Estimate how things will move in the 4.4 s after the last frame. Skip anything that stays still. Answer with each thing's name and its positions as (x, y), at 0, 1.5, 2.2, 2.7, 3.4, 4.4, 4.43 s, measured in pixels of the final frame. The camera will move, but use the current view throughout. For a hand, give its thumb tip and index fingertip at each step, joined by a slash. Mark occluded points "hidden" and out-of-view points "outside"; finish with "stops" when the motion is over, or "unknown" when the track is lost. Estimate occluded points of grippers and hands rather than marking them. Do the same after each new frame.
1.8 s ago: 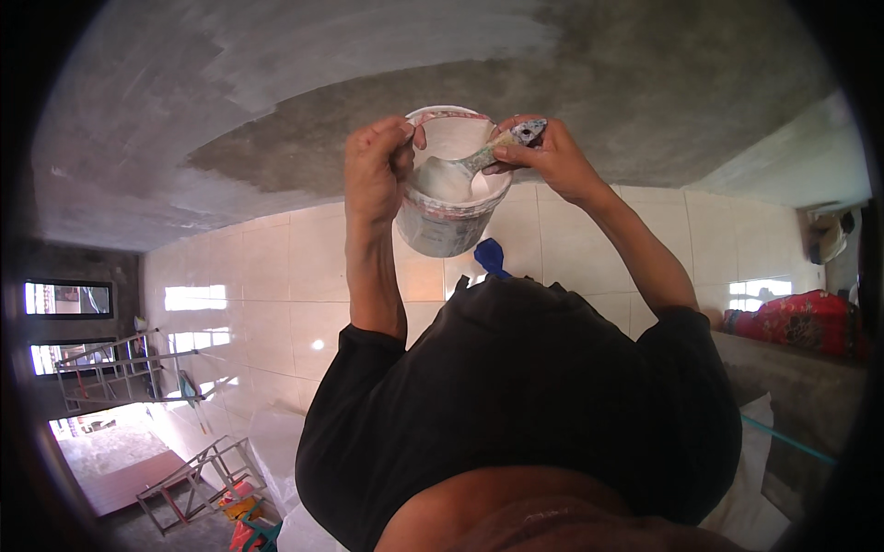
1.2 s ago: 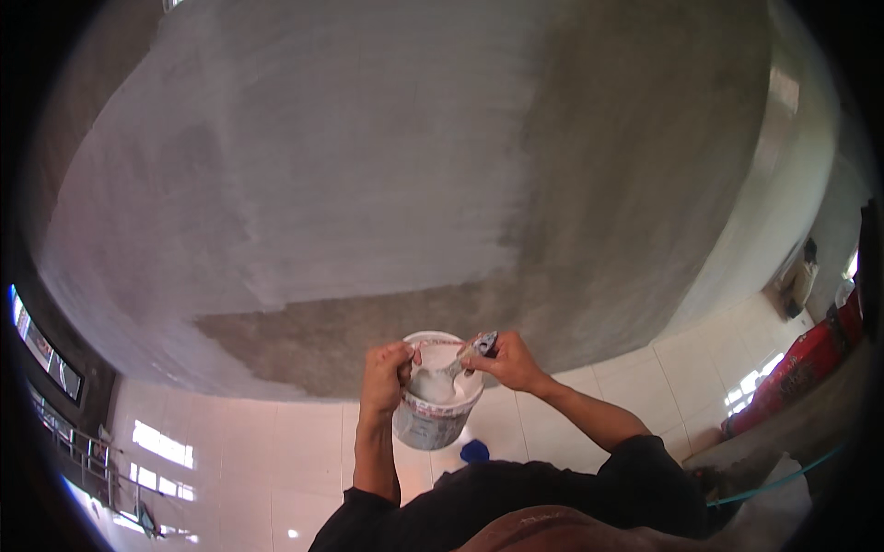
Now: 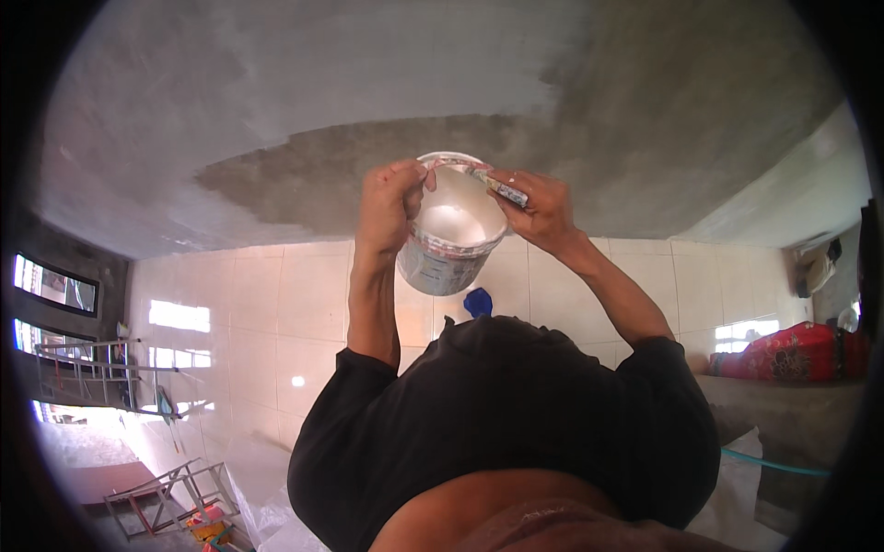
left hand: (418, 169)/(427, 189) (387, 198)/(403, 212) (385, 204)/(399, 215) (390, 207)/(402, 218) (390, 197)/(404, 211) (371, 207)/(384, 221) (370, 207)/(383, 221)

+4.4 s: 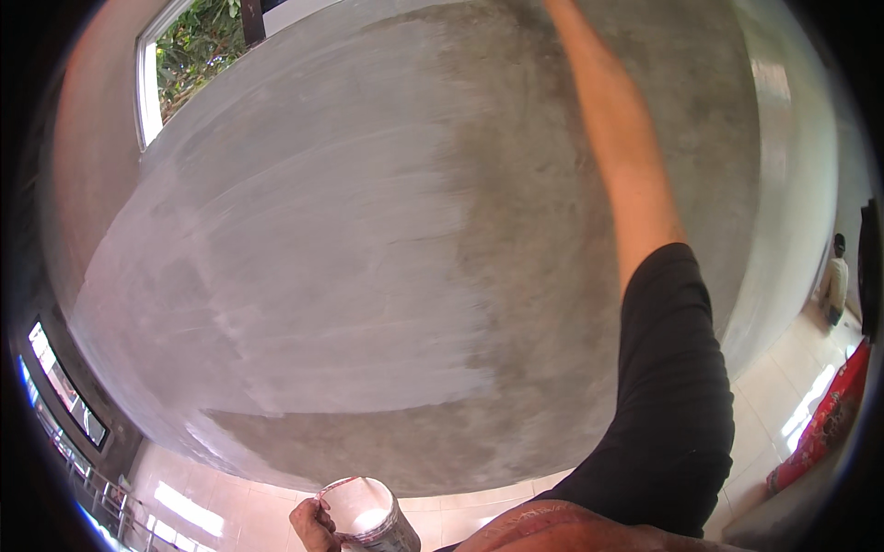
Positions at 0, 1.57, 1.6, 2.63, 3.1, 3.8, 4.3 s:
white paint bucket: (369, 520) (359, 513) (360, 513) (432, 500) stops
wide paintbrush: hidden (391, 429) (394, 436) (450, 498) (451, 493) (447, 479) (451, 470)
left hand: (311, 496)/(321, 506) (314, 485)/(326, 497) (314, 485)/(326, 497) (403, 474)/(413, 487) (404, 466)/(415, 481) (400, 464)/(411, 477) (404, 470)/(415, 484)
right hand: outside (407, 404)/(402, 399) (408, 414)/(403, 409) (463, 500)/(451, 493) (464, 495)/(451, 487) (461, 476)/(459, 471) (463, 479)/(455, 466)

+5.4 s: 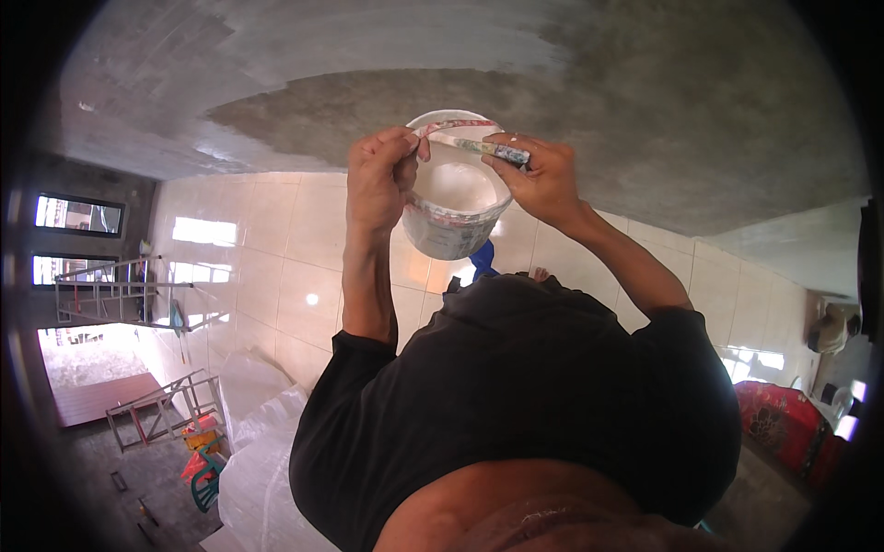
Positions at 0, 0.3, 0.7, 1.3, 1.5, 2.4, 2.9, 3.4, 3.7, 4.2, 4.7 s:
white paint bucket: (453, 186) (454, 181) (450, 185) (453, 182) (453, 185) (454, 179) (454, 177) (447, 174) (447, 183) (429, 179) (434, 186)
wide paintbrush: (472, 146) (487, 148) (481, 167) (486, 133) (480, 150) (482, 155) (489, 135) (482, 139) (514, 119) hidden hidden
left hand: (407, 136)/(421, 158) (405, 138)/(420, 159) (403, 131)/(419, 151) (406, 132)/(419, 152) (408, 129)/(421, 148) (403, 125)/(419, 145) (406, 127)/(419, 146) (403, 128)/(415, 149) (391, 119)/(401, 136) (379, 128)/(392, 141) (369, 143)/(380, 155)
right hand: (490, 159)/(492, 147) (501, 164)/(499, 148) (500, 161)/(500, 157) (494, 148)/(495, 133) (499, 142)/(498, 140) (499, 147)/(498, 146) (497, 148)/(498, 133) (491, 145)/(497, 130) (550, 111)/(547, 114) unknown

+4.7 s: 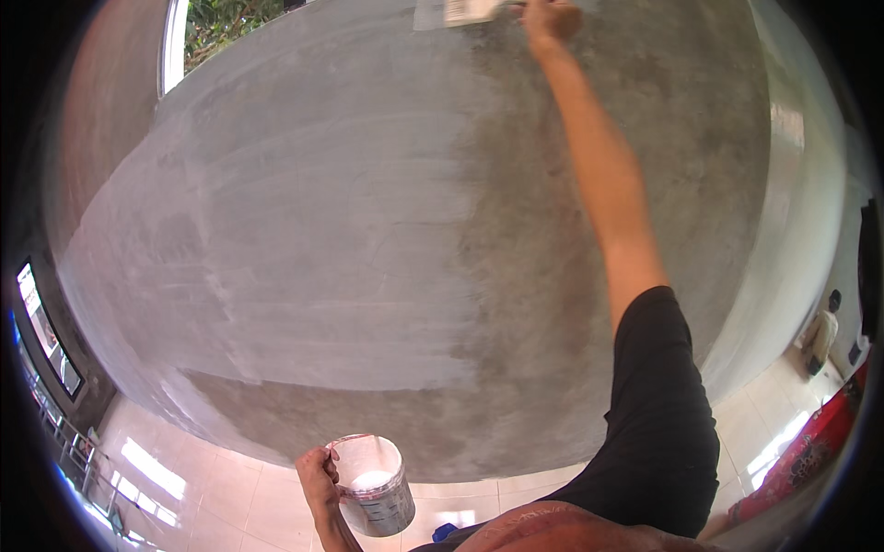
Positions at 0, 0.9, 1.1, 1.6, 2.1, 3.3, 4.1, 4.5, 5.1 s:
white paint bucket: (373, 484) (360, 498) (366, 487) (374, 486) (375, 478) (368, 482) (421, 476) (485, 481) (524, 476)
wide paintbrush: (495, 7) (509, 7) (512, 7) (511, 7) (509, 7) outside (713, 79) (589, 349) (522, 467)
left hand: (322, 451)/(331, 461) (311, 463)/(321, 474) (312, 452)/(323, 464) (324, 448)/(332, 459) (318, 446)/(326, 457) (329, 451)/(338, 462) (357, 442)/(367, 466) (422, 437)/(435, 455) (490, 435)/(501, 455)
right hand: outside/(519, 6) outside outside outside/(644, 0) outside (339, 4)/outside (709, 78)/(696, 77) (631, 312)/(620, 311) (542, 469)/(532, 457)

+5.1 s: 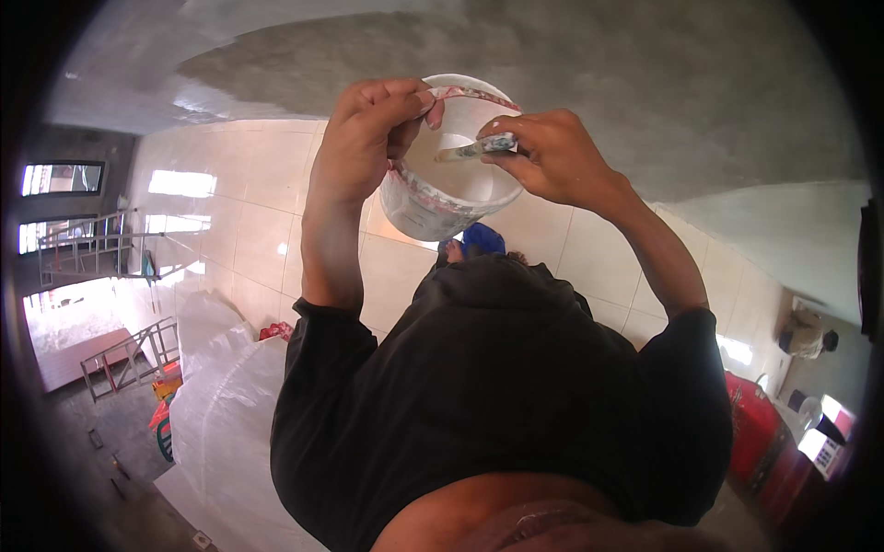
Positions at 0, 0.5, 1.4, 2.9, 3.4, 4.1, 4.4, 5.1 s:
white paint bucket: (449, 163) (438, 159) (451, 165) (453, 169) (409, 151) (449, 151) (461, 144) (449, 141)
wide paintbrush: (474, 149) (466, 148) (485, 149) (508, 151) hidden hidden hidden hidden
left hand: (420, 92)/(429, 124) (419, 97)/(428, 127) (427, 100)/(432, 128) (411, 112)/(417, 135) (381, 99)/(387, 118) (387, 102)/(398, 118) (400, 92)/(411, 108) (394, 100)/(401, 115)
right hand: (497, 162)/(491, 141) (482, 163)/(480, 141) (506, 146)/(503, 139) (523, 165)/(529, 144) unknown

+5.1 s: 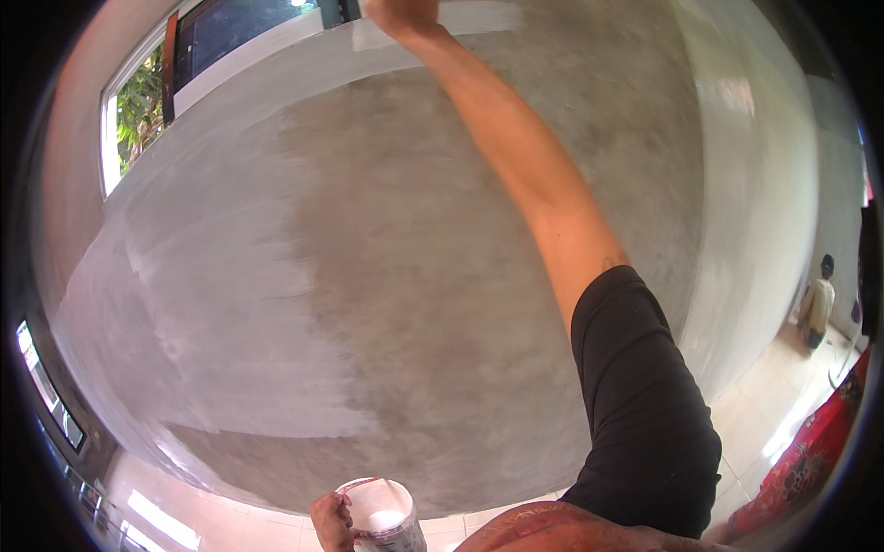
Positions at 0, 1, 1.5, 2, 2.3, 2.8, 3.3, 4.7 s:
white paint bucket: (383, 519) (410, 502) (416, 495) (433, 511) (421, 521) (367, 536) (359, 531) (435, 521)
wide paintbrush: hidden hidden (557, 9) (474, 9) (415, 16) (296, 43) (574, 7) (599, 186)
left hand: (334, 495)/(341, 505) (345, 480)/(356, 490) (350, 476)/(361, 485) (374, 490)/(386, 499) (365, 504)/(373, 512) (324, 514)/(333, 522) (310, 509)/(319, 518) (386, 499)/(402, 512)
right hand: outside outside outside outside outside (285, 9)/(292, 15) outside (648, 163)/(635, 161)

